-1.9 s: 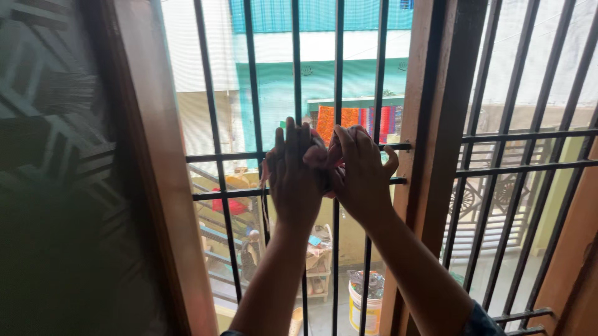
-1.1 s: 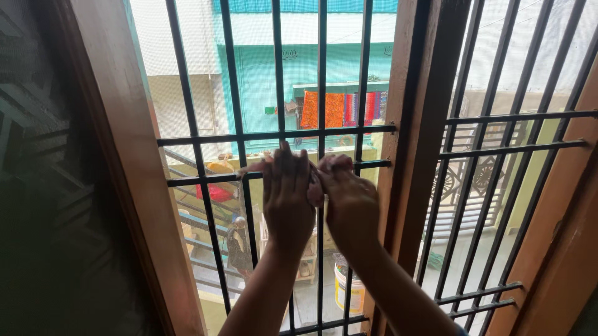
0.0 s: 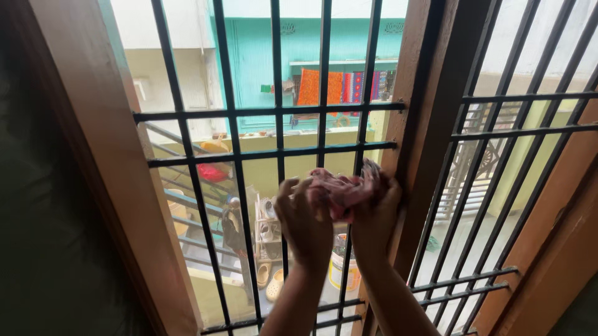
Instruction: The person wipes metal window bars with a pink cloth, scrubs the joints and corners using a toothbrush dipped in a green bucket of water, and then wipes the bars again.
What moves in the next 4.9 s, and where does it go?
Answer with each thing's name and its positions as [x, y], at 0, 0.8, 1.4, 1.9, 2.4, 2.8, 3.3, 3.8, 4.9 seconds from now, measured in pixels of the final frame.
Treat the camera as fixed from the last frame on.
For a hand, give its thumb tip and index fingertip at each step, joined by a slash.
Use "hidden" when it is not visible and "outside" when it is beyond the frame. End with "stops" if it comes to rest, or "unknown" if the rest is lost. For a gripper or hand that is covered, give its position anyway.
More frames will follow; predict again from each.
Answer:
pink cloth: [342, 191] [340, 173] [333, 215] [329, 278] [324, 306] [328, 320] [252, 201] [258, 173] [266, 306]
left hand: [323, 195]/[310, 181] [333, 170]/[329, 167] [333, 213]/[316, 208] [336, 274]/[319, 265] [322, 309]/[308, 294] [317, 327]/[314, 314] [248, 202]/[225, 187] [247, 168]/[250, 162] [266, 304]/[255, 294]
right hand: [362, 185]/[376, 171] [360, 161]/[354, 159] [345, 208]/[346, 209] [339, 274]/[345, 274] [338, 308]/[350, 285] [340, 326]/[342, 303] [279, 196]/[298, 170] [277, 158]/[276, 161] [278, 294]/[285, 286]

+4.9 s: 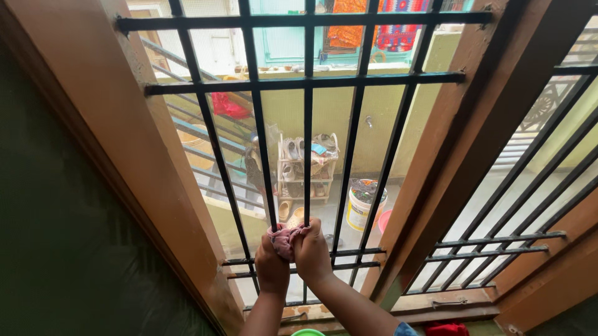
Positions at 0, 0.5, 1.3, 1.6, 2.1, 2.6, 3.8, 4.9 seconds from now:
pink cloth: [287, 241] [292, 257] [214, 130] [210, 138] [235, 240] [240, 265] [262, 266] [293, 295]
left hand: [287, 239]/[276, 229] [283, 256]/[273, 244] [222, 137]/[228, 124] [205, 148]/[216, 135] [244, 247]/[242, 236] [273, 300]/[235, 278] [275, 307]/[278, 297] [293, 302]/[282, 276]
right hand: [299, 231]/[307, 224] [313, 258]/[316, 235] [232, 114]/[225, 112] [221, 125]/[213, 119] [241, 227]/[242, 213] [243, 267]/[248, 244] [241, 279]/[231, 256] [297, 273]/[287, 249]

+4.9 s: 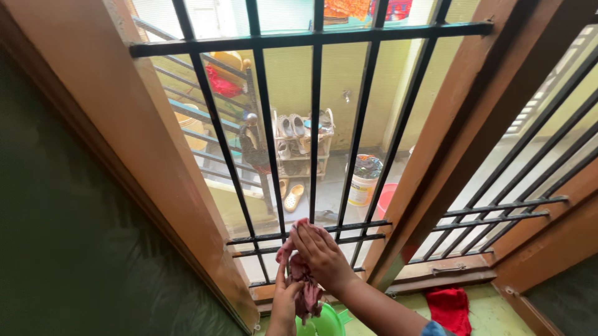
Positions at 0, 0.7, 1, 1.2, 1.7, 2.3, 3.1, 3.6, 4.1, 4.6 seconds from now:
pink cloth: [301, 275] [326, 279] [351, 279] [353, 286] [363, 283] [353, 279] [364, 250] [358, 246] [374, 274] [366, 275]
left hand: [301, 282]/[289, 257] [325, 285]/[322, 265] [344, 290]/[347, 269] [350, 295]/[357, 276] [354, 302]/[360, 281] [336, 277]/[338, 268] [331, 247]/[333, 249] [346, 248]/[341, 241] [371, 291]/[362, 261] [366, 289]/[370, 292]
right hand: [305, 253]/[295, 230] [324, 250]/[319, 225] [355, 253]/[354, 227] [357, 255]/[358, 228] [379, 257]/[387, 227] [377, 270]/[374, 256] [393, 262]/[389, 251] [365, 245]/[377, 235] [387, 261]/[390, 241] [376, 253]/[378, 235]

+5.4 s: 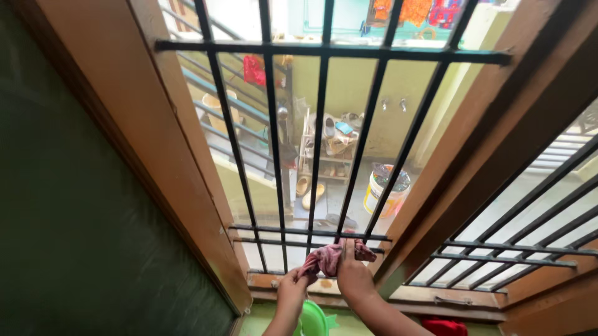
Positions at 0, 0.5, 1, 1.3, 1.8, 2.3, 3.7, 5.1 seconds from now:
pink cloth: [331, 259] [303, 267] [312, 277] [314, 273] [312, 278] [313, 279] [279, 288] [299, 264]
left hand: [308, 275]/[311, 271] [267, 279]/[273, 272] [260, 281]/[270, 275] [303, 288]/[305, 277] [297, 277]/[302, 274] [315, 286]/[314, 285] [272, 274]/[279, 268] [265, 228]/[256, 226]
right hand: [344, 260]/[346, 238] [324, 266]/[321, 248] [356, 273]/[354, 260] [329, 260]/[326, 247] [319, 263]/[323, 243] [318, 258]/[316, 236] [275, 259]/[275, 249] [318, 277]/[316, 266]

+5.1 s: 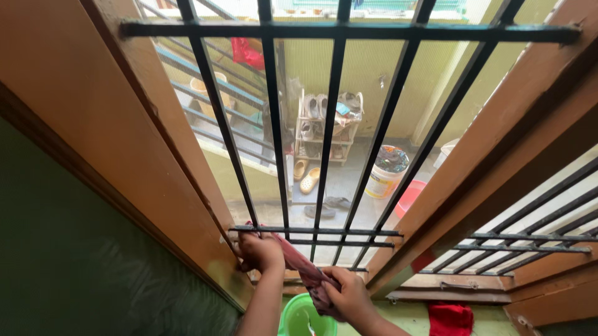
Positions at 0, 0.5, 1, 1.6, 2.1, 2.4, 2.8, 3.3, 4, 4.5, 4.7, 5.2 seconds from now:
pink cloth: [304, 268] [312, 267] [326, 271] [333, 282] [332, 261] [334, 277] outside outside outside outside outside outside
red and white toothbrush: hidden hidden hidden hidden hidden outside outside [320, 319] [293, 283] [295, 270] [274, 263] [282, 270]
left hand: [264, 230]/[254, 229] [282, 249]/[279, 244] [288, 229]/[277, 225] [291, 269]/[279, 245] [324, 276]/[311, 267] [326, 297]/[322, 290] outside outside outside [279, 326]/[276, 306] [284, 335]/[280, 306] [277, 302]/[275, 303]
right hand: [326, 283]/[322, 271] [337, 276]/[339, 274] [349, 285]/[345, 282] [374, 284]/[371, 283] [359, 262]/[353, 242] [353, 274]/[347, 266] [338, 313]/[335, 310] [325, 333]/[324, 326] [322, 295]/[317, 287] [318, 284]/[302, 272] [302, 277]/[286, 267] [307, 279]/[287, 270]

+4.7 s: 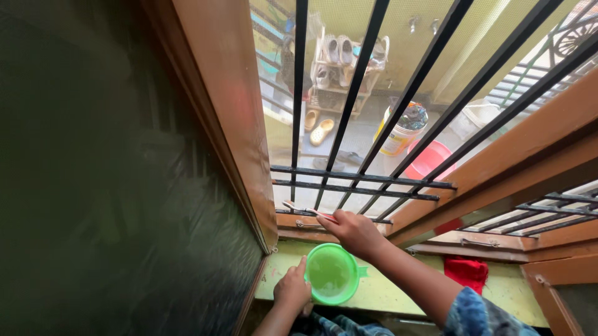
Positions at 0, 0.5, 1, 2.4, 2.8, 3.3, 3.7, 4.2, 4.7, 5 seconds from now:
pink cloth: [306, 309] [299, 292] [294, 245] [288, 255] stops
red and white toothbrush: [311, 212] [309, 221] [309, 210] [301, 229] [339, 206] [348, 197] [350, 283] [363, 282] [330, 223] [329, 220]
left hand: [308, 284]/[304, 257] [305, 252]/[302, 253] [314, 247]/[303, 243] [306, 294]/[307, 275] [304, 298]/[308, 268] [305, 297]/[310, 269] [304, 290]/[310, 267] [316, 307]/[310, 264] stops
right hand: [336, 229]/[320, 218] [332, 233]/[313, 223] [338, 224]/[317, 213] [295, 239]/[294, 231] [363, 233]/[349, 214] [366, 222]/[359, 202] [361, 287]/[364, 288] [380, 297]/[374, 290] [333, 241]/[330, 227] [331, 244]/[329, 228]

